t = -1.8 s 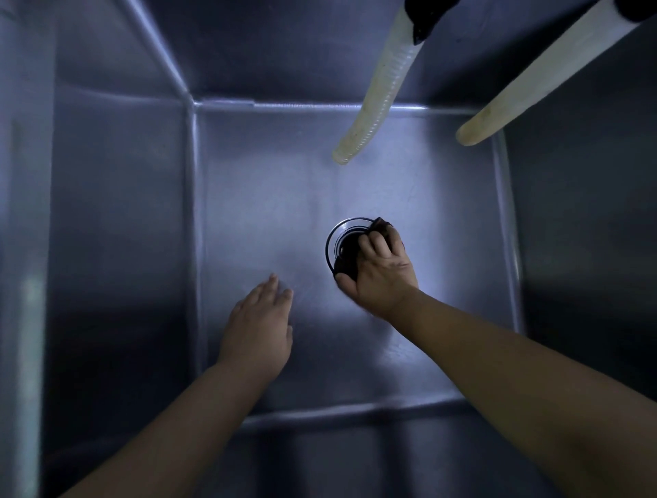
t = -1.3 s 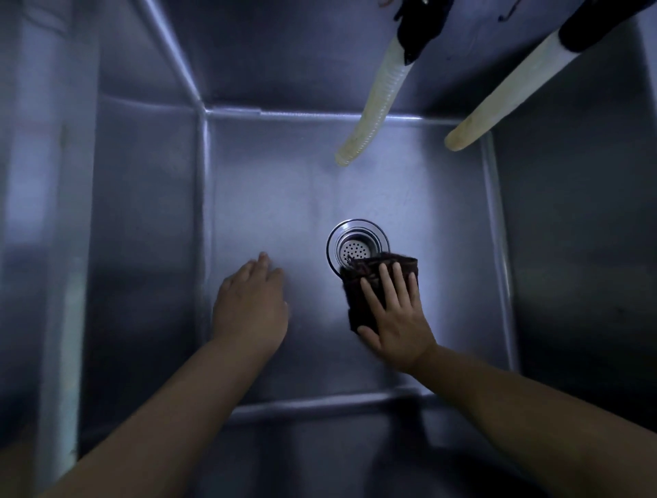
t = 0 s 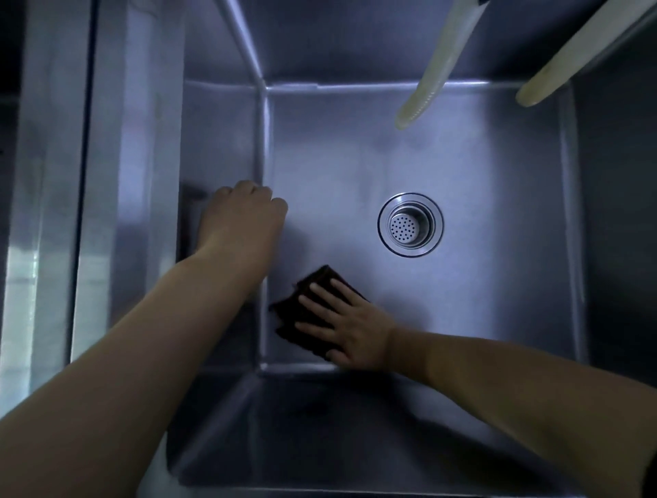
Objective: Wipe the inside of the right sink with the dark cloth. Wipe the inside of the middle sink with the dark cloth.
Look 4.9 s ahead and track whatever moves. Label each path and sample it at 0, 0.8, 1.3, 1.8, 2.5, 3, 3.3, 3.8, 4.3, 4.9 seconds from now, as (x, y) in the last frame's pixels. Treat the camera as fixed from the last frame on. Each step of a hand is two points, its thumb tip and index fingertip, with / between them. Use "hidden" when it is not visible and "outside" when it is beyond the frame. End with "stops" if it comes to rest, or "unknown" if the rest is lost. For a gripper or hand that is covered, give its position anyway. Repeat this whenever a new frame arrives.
dark brown cloth: (313, 310) (492, 163) (541, 230) (497, 331) (303, 299) (322, 336) (376, 314) (213, 321) outside outside
left hand: (258, 220)/(275, 207) (382, 253)/(386, 237) (357, 233)/(360, 210) (211, 222)/(214, 211) (207, 238)/(207, 243) (201, 236)/(207, 240) (183, 257)/(198, 244) (71, 395)/(85, 332) outside unknown
right hand: (328, 348)/(302, 319) (480, 192)/(479, 153) (506, 247)/(536, 219) (456, 305)/(505, 325) (288, 341)/(275, 297) (360, 376)/(331, 367) (410, 323)/(371, 302) (281, 342)/(182, 282) unknown

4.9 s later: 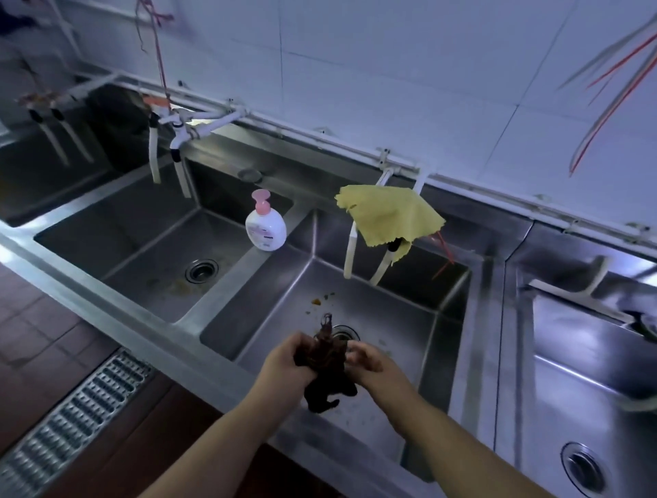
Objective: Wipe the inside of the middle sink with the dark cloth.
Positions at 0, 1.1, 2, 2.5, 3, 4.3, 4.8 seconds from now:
dark brown cloth: (326, 370) (297, 359) (300, 346) (342, 291) (303, 296) (308, 282) (260, 345)
left hand: (312, 376)/(317, 364) (278, 339)/(279, 335) (263, 287)/(257, 287) stops
right hand: (341, 368)/(340, 347) (320, 361)/(328, 354) (285, 351)/(300, 335) (325, 296)/(340, 283) (286, 307)/(293, 290) (292, 287)/(300, 273) (248, 367)/(244, 347)

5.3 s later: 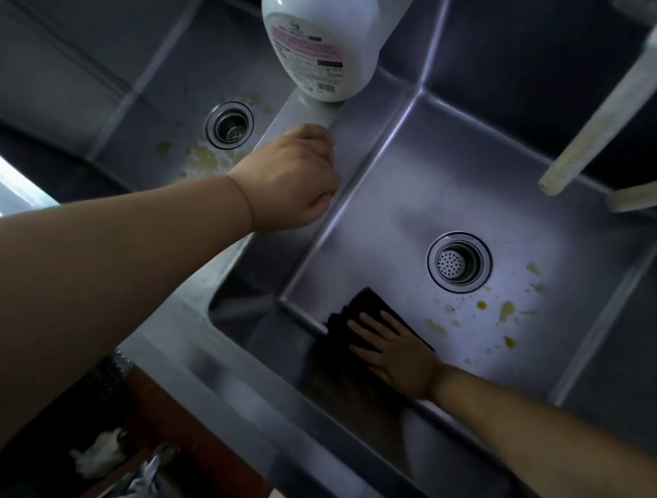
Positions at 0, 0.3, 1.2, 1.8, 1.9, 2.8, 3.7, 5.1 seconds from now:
dark brown cloth: (372, 327) (402, 347) (412, 315) (379, 268) (362, 255) (440, 357) (505, 222) (515, 268)
left hand: (326, 187)/(316, 195) (326, 184)/(317, 193) (328, 183)/(316, 192) (324, 185)/(316, 193) (325, 183)/(315, 192) (325, 208)/(319, 215) (393, 336)/(415, 255) (394, 333)/(417, 253)
right hand: (370, 366)/(353, 344) (402, 386)/(380, 360) (393, 351)/(386, 309) (356, 295)/(358, 257) (337, 280)/(342, 242) (428, 406)/(419, 356) (483, 228)/(506, 199) (483, 271)/(511, 243)

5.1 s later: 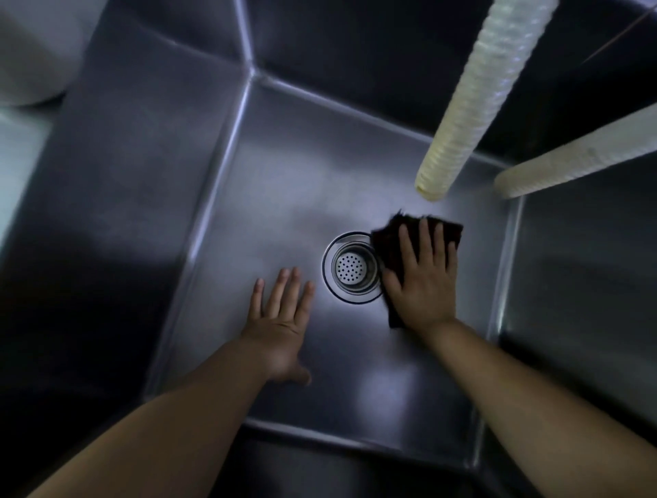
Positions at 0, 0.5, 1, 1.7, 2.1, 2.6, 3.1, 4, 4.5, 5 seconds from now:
dark brown cloth: (415, 257) (287, 165) (416, 173) (418, 332) (461, 235) (479, 226) (422, 352) (443, 322) (453, 347) (393, 404)
left hand: (310, 381)/(307, 276) (308, 377)/(306, 276) (310, 380)/(306, 278) (314, 388)/(308, 279) (316, 388)/(309, 278) (316, 387)/(309, 278) (311, 388)/(305, 277) (301, 399)/(305, 282) (300, 401)/(305, 282) (302, 395)/(306, 281)
right hand: (385, 269)/(403, 229) (272, 191)/(267, 143) (410, 190)/(416, 149) (380, 349)/(408, 306) (427, 247)/(454, 210) (448, 236)/(478, 203) (386, 369)/(418, 330) (420, 346)/(440, 296) (424, 339)/(473, 329) (372, 350)/(411, 392)

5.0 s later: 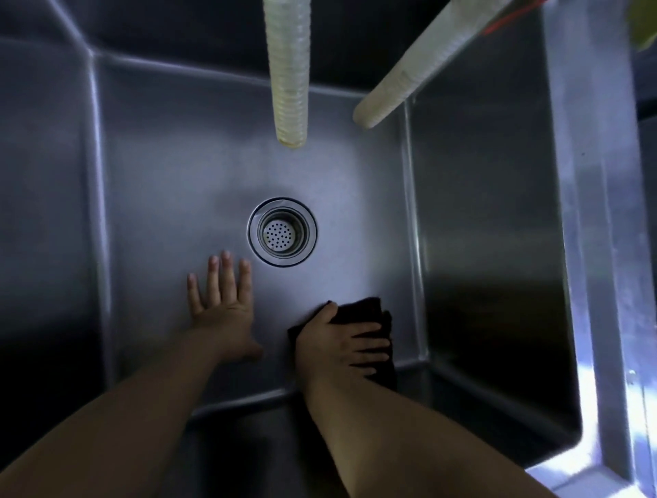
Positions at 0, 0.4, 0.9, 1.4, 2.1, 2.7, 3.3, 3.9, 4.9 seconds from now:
dark brown cloth: (351, 336) (364, 227) (292, 231) (295, 235) (298, 234) (298, 236) (314, 251) (359, 200) (249, 109)
right hand: (320, 299)/(363, 320) (338, 234)/(367, 205) (261, 254)/(277, 238) (276, 251)/(294, 254) (263, 255)/(289, 248) (261, 254)/(277, 241) (291, 279)/(290, 246) (338, 215)/(353, 185) (240, 130)/(231, 86)

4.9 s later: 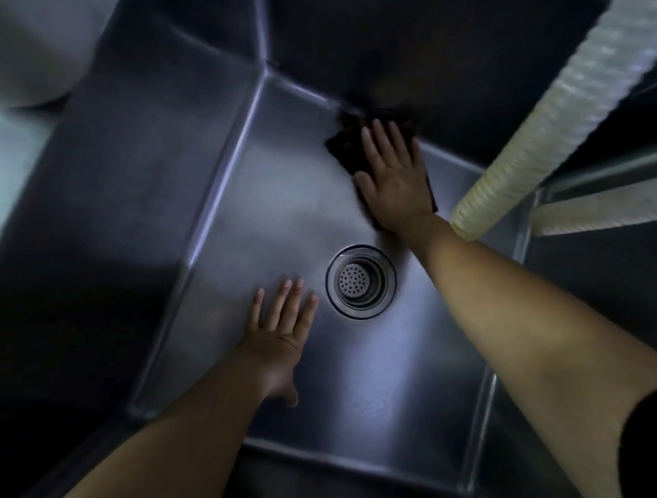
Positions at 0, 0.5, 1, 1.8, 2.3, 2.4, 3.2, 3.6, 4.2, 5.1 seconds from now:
dark brown cloth: (378, 157) (486, 228) (433, 342) (316, 222) (316, 408) (329, 413) (239, 257) (214, 382) (176, 470) (367, 334)
left hand: (292, 403)/(308, 288) (296, 404)/(308, 290) (272, 403)/(290, 321) (106, 407)/(60, 422) (115, 436)/(58, 427) (112, 432)/(54, 428) (106, 415)/(48, 421) (110, 410)/(48, 419) (100, 414)/(35, 431) (106, 431)/(38, 446)
right hand: (361, 173)/(369, 133) (455, 240)/(482, 215) (394, 359)/(417, 334) (286, 258)/(290, 209) (319, 462)/(286, 430) (330, 471)/(294, 440) (196, 296)/(201, 243) (207, 439)/(169, 410) (210, 482)/(173, 449) (389, 369)/(367, 340)

